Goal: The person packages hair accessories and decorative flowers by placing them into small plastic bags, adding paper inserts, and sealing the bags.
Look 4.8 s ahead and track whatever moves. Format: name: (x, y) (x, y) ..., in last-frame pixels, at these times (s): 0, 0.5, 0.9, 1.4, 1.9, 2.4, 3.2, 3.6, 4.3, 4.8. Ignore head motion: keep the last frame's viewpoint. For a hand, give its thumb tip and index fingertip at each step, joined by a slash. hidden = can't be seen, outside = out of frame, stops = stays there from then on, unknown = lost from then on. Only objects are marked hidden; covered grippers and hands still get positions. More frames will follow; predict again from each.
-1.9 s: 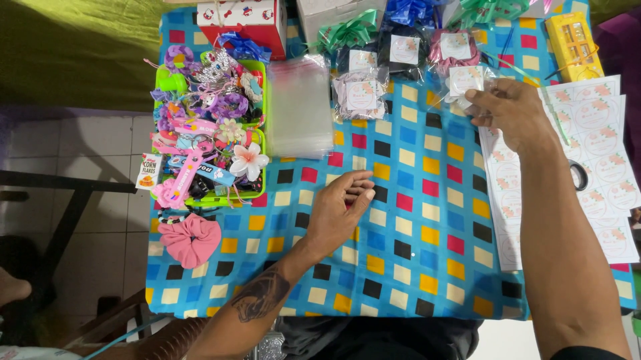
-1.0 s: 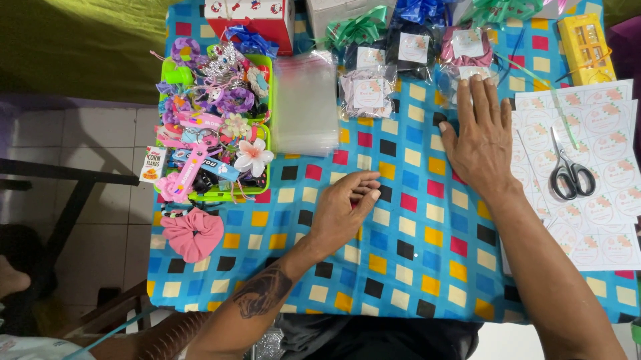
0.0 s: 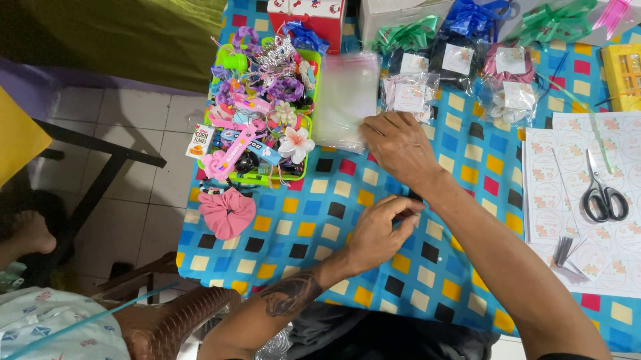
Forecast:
small clear plastic bag: (348, 102) (348, 102) (350, 105) (387, 178) (415, 208) (410, 221) (409, 244) (431, 266) (415, 245) (408, 240)
left hand: (415, 215)/(422, 208) (405, 200)/(414, 193) (404, 196)/(411, 193) (338, 168)/(391, 164) (417, 219)/(419, 209) (417, 211)/(413, 204) (421, 221)/(426, 205) (419, 228)/(420, 234) (404, 208)/(406, 193) (407, 203)/(407, 186)
right hand: (363, 136)/(366, 133) (365, 133)/(370, 138) (360, 130)/(360, 133) (390, 152)/(387, 150) (454, 194)/(452, 166) (435, 195)/(434, 188) (431, 226)/(430, 230) (438, 234)/(434, 238) (316, 155)/(310, 124) (304, 163)/(313, 154)

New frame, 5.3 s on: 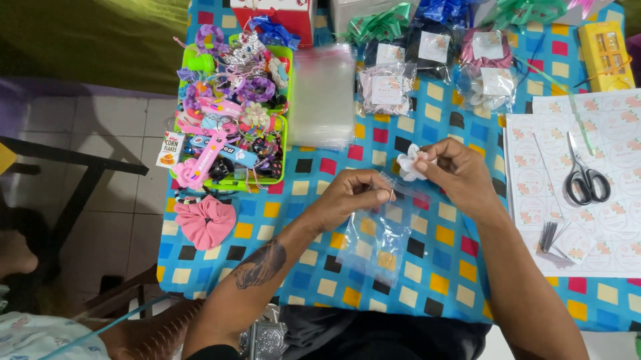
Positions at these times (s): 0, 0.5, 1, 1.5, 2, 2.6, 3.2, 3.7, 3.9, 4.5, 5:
small clear plastic bag: (379, 235) (386, 221) (392, 219) (386, 232) (400, 234) (376, 225) (389, 222) (390, 216) (389, 216) (389, 210) (389, 210)
white and pink flower clip: (413, 163) (403, 176) (407, 186) (402, 196) (408, 194) (404, 195) (405, 193) (401, 175) (399, 177) (392, 183) (393, 191)
left hand: (392, 195)/(397, 194) (388, 181)/(385, 180) (388, 174)/(386, 178) (389, 178)/(386, 183) (389, 195)/(388, 183) (386, 185)/(383, 167) (401, 217)/(406, 199) (401, 195)/(399, 176) (402, 196)/(399, 179) (399, 194)/(396, 169) (378, 174)/(394, 170)
right hand: (419, 163)/(426, 162) (403, 191)/(409, 174) (408, 190)/(405, 170) (411, 194)/(404, 175) (416, 188)/(408, 171) (405, 200)/(403, 178) (398, 200)/(403, 169) (403, 176)/(410, 151) (403, 176)/(406, 152) (400, 184)/(400, 161) (407, 176)/(407, 175)

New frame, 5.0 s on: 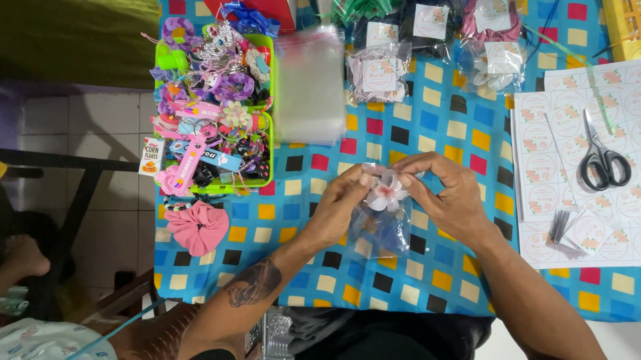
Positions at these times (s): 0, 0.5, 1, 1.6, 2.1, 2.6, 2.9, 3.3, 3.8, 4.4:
small clear plastic bag: (383, 213) (392, 212) (377, 225) (371, 219) (377, 201) (385, 202) (391, 191) (383, 195) (381, 200) (391, 191)
white and pink flower clip: (387, 192) (393, 187) (387, 208) (378, 227) (378, 213) (388, 208) (388, 203) (380, 204) (377, 209) (383, 205)
left hand: (370, 175)/(388, 169) (372, 184)/(379, 172) (378, 188)/(379, 188) (379, 186)/(383, 179) (360, 180)/(386, 165) (394, 224)/(392, 168) (394, 224)/(391, 169) (394, 221)/(390, 168) (396, 220)/(390, 166) (393, 204)/(390, 170)
right hand: (402, 175)/(401, 174) (418, 166)/(418, 164) (406, 190)/(401, 189) (397, 197)/(390, 197) (415, 177)/(408, 175) (402, 198)/(405, 189) (406, 187)/(410, 183) (397, 199)/(390, 190) (394, 201)/(388, 194) (422, 174)/(424, 165)

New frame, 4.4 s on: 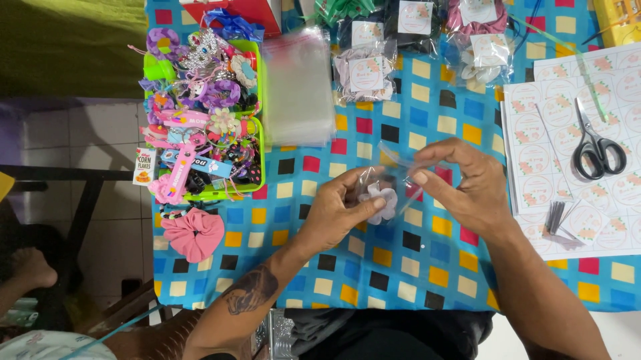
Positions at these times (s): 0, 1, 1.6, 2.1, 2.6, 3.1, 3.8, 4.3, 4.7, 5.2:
small clear plastic bag: (386, 187) (387, 172) (386, 168) (384, 169) (391, 173) (394, 178) (391, 181) (390, 183) (389, 184) (382, 179)
white and pink flower clip: (379, 202) (381, 192) (382, 191) (384, 192) (382, 192) (384, 196) (382, 196) (379, 190) stops
small floral paper insert: (584, 220) (584, 220) (600, 211) (543, 161) (411, 107) (420, 148) (391, 194) (387, 192) (387, 200) (383, 199)
left hand: (388, 200)/(384, 166) (386, 191)/(376, 146) (384, 190)/(377, 145) (385, 195)/(374, 142) (384, 207)/(377, 153) (387, 207)/(381, 156) (388, 214)/(384, 153) (384, 201)/(375, 149) (386, 200)/(376, 151) (382, 196)/(379, 157)
right hand: (415, 169)/(417, 160) (628, 220)/outside (622, 217)/(624, 218) (547, 163)/(553, 159) (421, 105)/(420, 97) (438, 116)/(423, 136) (397, 181)/(389, 186) (394, 190)/(385, 182) (388, 193)/(380, 184) (404, 182)/(400, 169)

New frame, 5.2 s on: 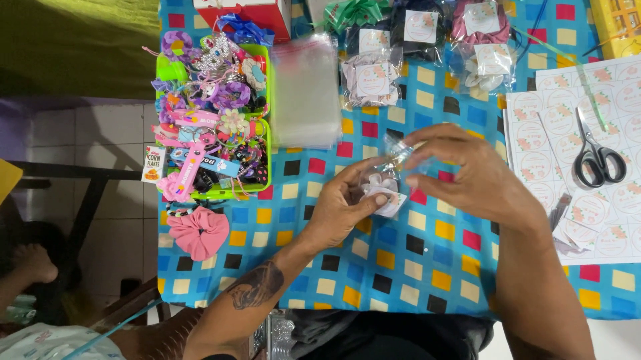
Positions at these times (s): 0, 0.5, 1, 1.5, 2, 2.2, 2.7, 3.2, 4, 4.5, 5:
small clear plastic bag: (386, 180) (385, 175) (389, 173) (380, 176) (380, 174) (379, 172) (380, 167) (380, 168) (383, 183) (393, 178) (388, 174)
white and pink flower clip: (380, 190) (377, 186) (378, 186) (377, 184) (378, 184) (377, 186) (379, 179) (380, 177) (387, 183) (393, 178) (388, 173)
small floral paper insert: (387, 200) (384, 194) (382, 194) (377, 190) (380, 191) (378, 194) (380, 185) (380, 184) (389, 191) (395, 183) (390, 176)
left hand: (385, 197)/(383, 159) (382, 192)/(375, 153) (380, 193)/(376, 156) (361, 172)/(363, 160) (351, 169)/(340, 153) (345, 167)/(341, 159) (353, 164)/(355, 154) (353, 164)/(355, 155) (385, 203)/(358, 138) (394, 203)/(385, 166) (389, 197)/(372, 186)
right hand: (407, 183)/(404, 170) (425, 157)/(421, 149) (410, 185)/(403, 152) (400, 173)/(396, 173) (408, 167)/(419, 166) (403, 167)/(402, 160) (406, 164)/(407, 150) (407, 162)/(406, 151) (413, 163)/(413, 162) (423, 164)/(422, 152) (392, 189)/(408, 133)

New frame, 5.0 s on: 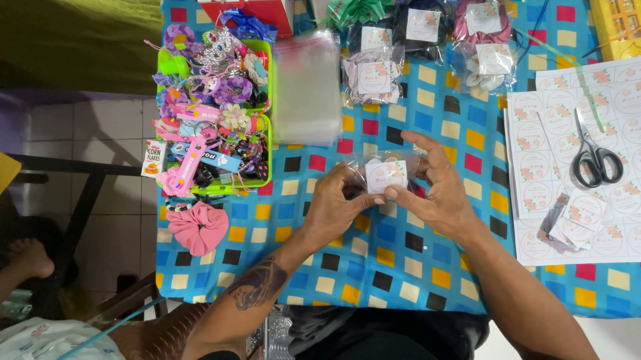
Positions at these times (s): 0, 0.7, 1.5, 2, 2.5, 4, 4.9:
small clear plastic bag: (384, 174) (380, 174) (379, 174) (379, 173) (496, 113) (485, 112) (485, 112)
white and pink flower clip: (384, 173) (381, 174) (381, 174) (381, 172) (493, 117) (485, 117) (485, 117)
small floral paper insert: (386, 176) (384, 179) (384, 177) (383, 174) (495, 106) stops
left hand: (384, 196)/(368, 185) (381, 188)/(373, 164) (383, 187)/(373, 166) (382, 187)/(371, 165) (375, 183)/(380, 161) (378, 192)/(381, 172) (401, 216)/(393, 210)
right hand: (387, 189)/(404, 133) (379, 192)/(381, 160) (378, 189)/(381, 170) (380, 186)/(382, 172) (492, 114)/(519, 143) (404, 154)/(406, 135) (330, 121)/(332, 126)

